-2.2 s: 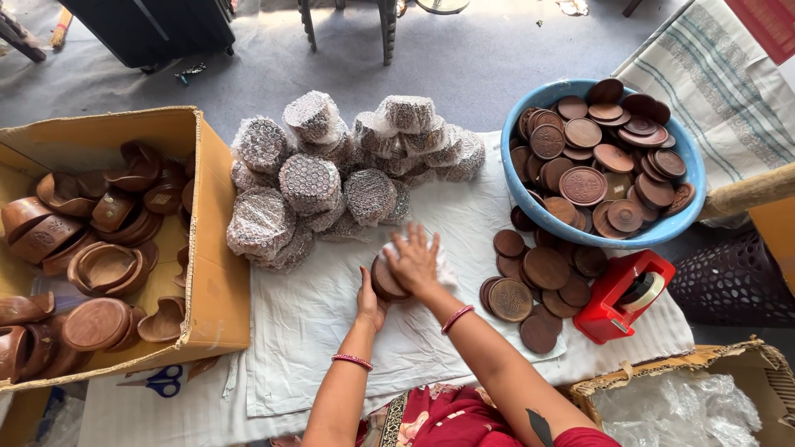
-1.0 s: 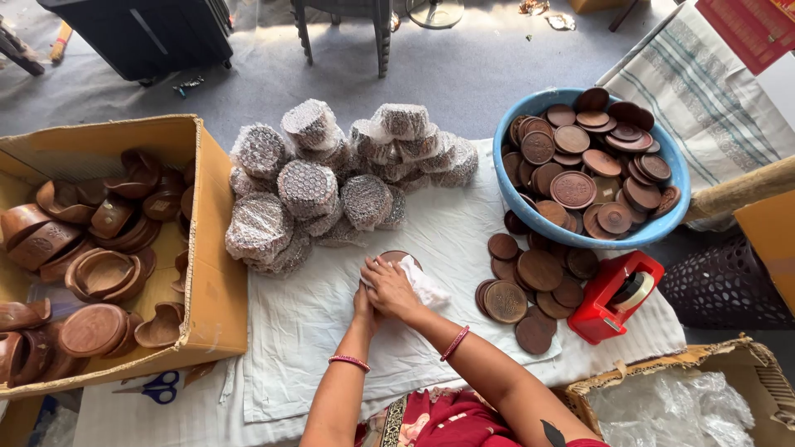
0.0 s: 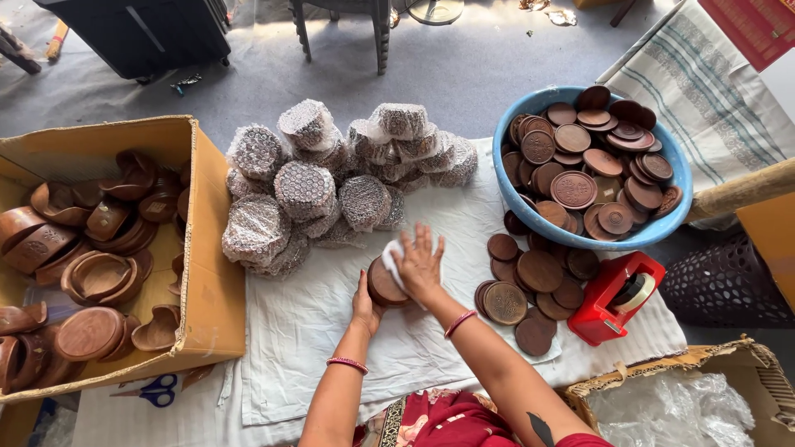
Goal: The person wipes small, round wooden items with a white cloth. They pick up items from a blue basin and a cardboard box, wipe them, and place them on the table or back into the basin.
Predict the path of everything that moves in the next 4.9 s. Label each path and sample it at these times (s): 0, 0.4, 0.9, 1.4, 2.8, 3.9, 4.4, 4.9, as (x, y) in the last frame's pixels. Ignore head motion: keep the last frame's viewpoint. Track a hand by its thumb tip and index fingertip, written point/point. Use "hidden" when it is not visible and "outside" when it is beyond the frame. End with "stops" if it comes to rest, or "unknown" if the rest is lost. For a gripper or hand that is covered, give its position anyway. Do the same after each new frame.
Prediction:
white wiping cloth: (399, 261) (384, 278) (400, 276) (400, 262) (426, 266) (408, 265) (412, 267) (422, 271)
left hand: (361, 269)/(381, 268) (364, 271)/(381, 267) (362, 271)/(383, 267) (362, 268)/(381, 266) (343, 272)/(378, 266) stops
right hand: (390, 251)/(401, 229) (364, 264)/(376, 246) (365, 268)/(371, 251) (390, 251)/(398, 237) (384, 247)/(391, 249) (356, 273)/(364, 269) (365, 271)/(370, 262) (374, 257)/(384, 255)

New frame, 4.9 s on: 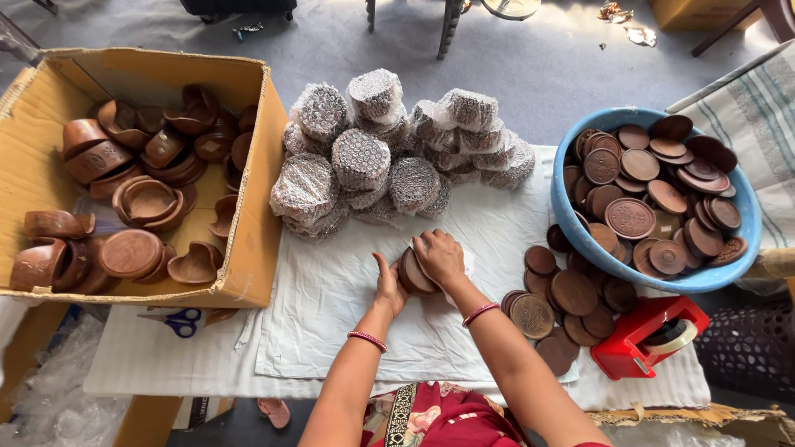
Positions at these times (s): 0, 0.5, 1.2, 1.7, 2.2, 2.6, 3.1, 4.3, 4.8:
white wiping cloth: (457, 267) (450, 267) (453, 263) (452, 279) (436, 296) (434, 305) (422, 296) (439, 284) (430, 295)
left hand: (372, 253)/(413, 252) (373, 251)/(416, 251) (409, 255)/(412, 250) (378, 250)/(413, 251) (397, 258)/(408, 254) (392, 255)/(411, 254) (396, 258)/(414, 255) (364, 260)/(408, 255) (368, 258)/(407, 251)
right hand: (413, 243)/(421, 242) (420, 306)/(407, 293) (438, 263)/(440, 245) (403, 294)/(393, 267) (403, 258)/(407, 249) (410, 291)/(409, 264) (413, 248)/(418, 244) (391, 292)/(393, 283) (407, 254)/(412, 249)

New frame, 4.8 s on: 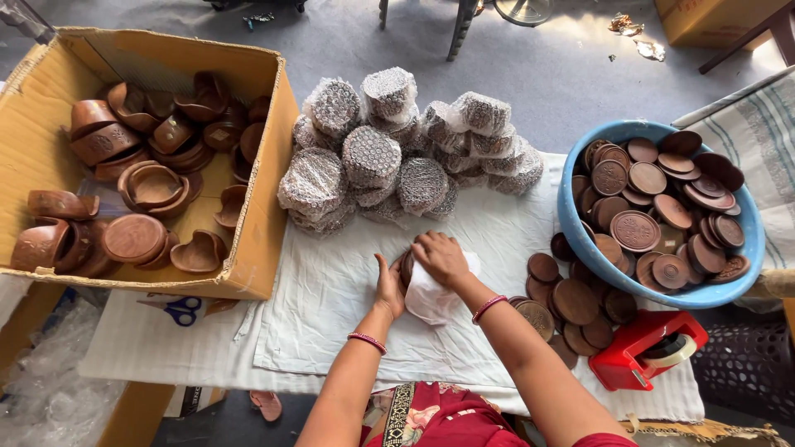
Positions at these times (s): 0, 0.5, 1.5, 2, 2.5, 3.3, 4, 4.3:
white wiping cloth: (434, 293) (432, 298) (451, 300) (443, 255) (423, 261) (435, 267) (465, 255) (443, 250)
left hand: (373, 252)/(412, 248) (402, 250)/(417, 254) (406, 254)/(418, 254) (435, 307)/(417, 265) (434, 302)/(398, 253) (438, 307)/(400, 253) stops
right hand: (413, 251)/(417, 246) (442, 265)/(452, 248) (436, 321)/(431, 296) (449, 269)/(459, 255) (413, 283)/(417, 277) (426, 260)/(430, 263) (428, 251)/(423, 244) (450, 257)/(452, 258)

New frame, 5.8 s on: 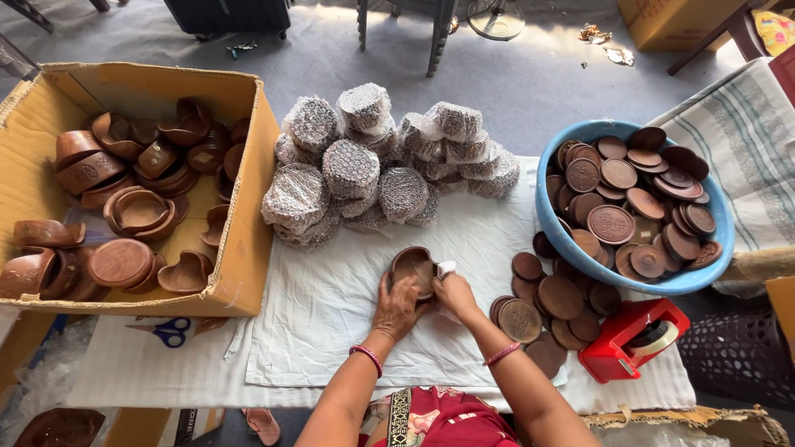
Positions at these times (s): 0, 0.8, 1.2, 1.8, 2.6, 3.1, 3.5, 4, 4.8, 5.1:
white wiping cloth: (445, 269) (444, 272) (467, 262) (456, 284) (427, 263) (448, 279) (459, 269) (460, 279) stops
left hand: (430, 306)/(419, 288) (434, 311)/(408, 269) (434, 314)/(407, 284) (434, 312)/(407, 270) (428, 305)/(398, 261) stops
right hand: (435, 277)/(445, 284) (446, 274)/(455, 272) (427, 256)/(428, 254) (442, 283)/(452, 269) (417, 274)/(421, 274) (410, 280)/(406, 274) (421, 277)/(425, 276) (421, 276)/(423, 279) (423, 286)/(413, 282) (414, 279)/(413, 278)

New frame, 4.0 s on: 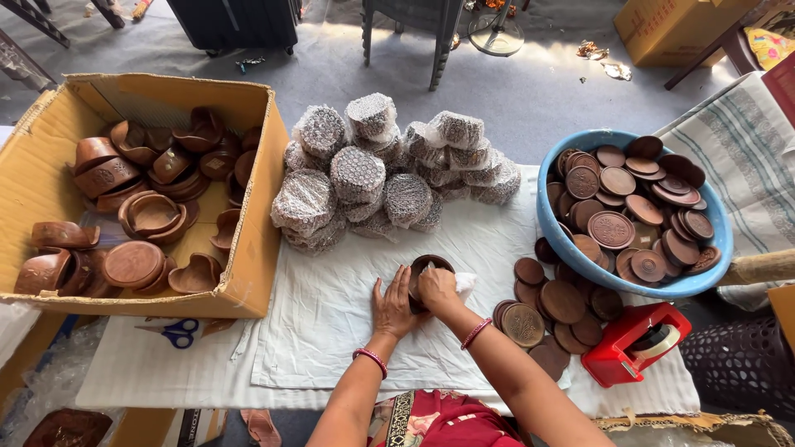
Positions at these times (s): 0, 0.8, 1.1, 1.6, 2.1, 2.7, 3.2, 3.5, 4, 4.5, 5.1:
white wiping cloth: (462, 284) (455, 279) (457, 283) (430, 282) (461, 295) (442, 282) (442, 282) (421, 291) (418, 274) (430, 293) (422, 270)
right hand: (423, 282)/(426, 285) (426, 291)/(416, 287) (416, 283)/(416, 282) (428, 283)/(431, 281) (414, 281)/(425, 266) (421, 283)/(422, 279) (428, 282)/(429, 277) (424, 287)/(428, 289) (414, 278)/(415, 269) (425, 299)/(417, 293) (428, 276)/(426, 257)

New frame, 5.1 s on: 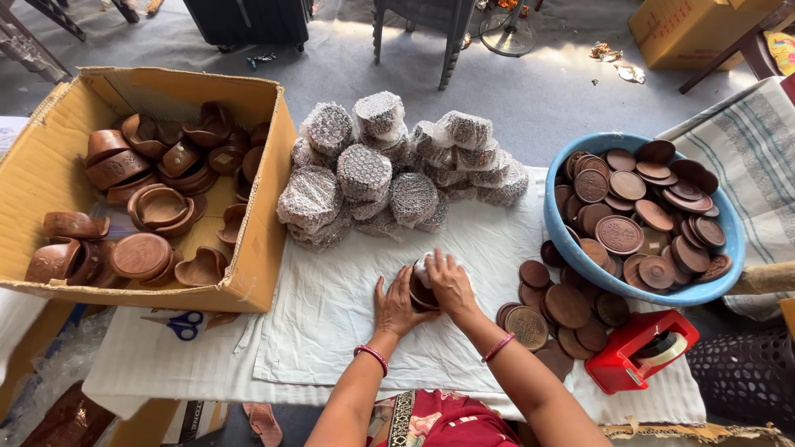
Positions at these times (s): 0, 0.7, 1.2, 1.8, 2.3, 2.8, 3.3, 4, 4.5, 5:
white wiping cloth: (427, 269) (410, 274) (420, 281) (422, 289) (475, 260) (419, 274) (411, 256) (400, 265) (405, 265) (480, 314)
left hand: (440, 316)/(408, 265) (435, 311)/(397, 260) (437, 313)/(401, 258) (436, 310)/(407, 261) (437, 268)/(436, 266) (397, 261)/(413, 266) (393, 259)/(410, 263) (392, 264)/(414, 261) (395, 262)/(414, 263) (405, 255)/(412, 256)
right hand: (433, 275)/(431, 256) (409, 288)/(411, 265) (431, 294)/(424, 284) (425, 286)/(433, 291) (480, 244)/(484, 241) (419, 253)/(423, 246) (405, 267)/(409, 255) (398, 274)/(397, 254) (397, 267)/(405, 248) (489, 296)/(490, 278)

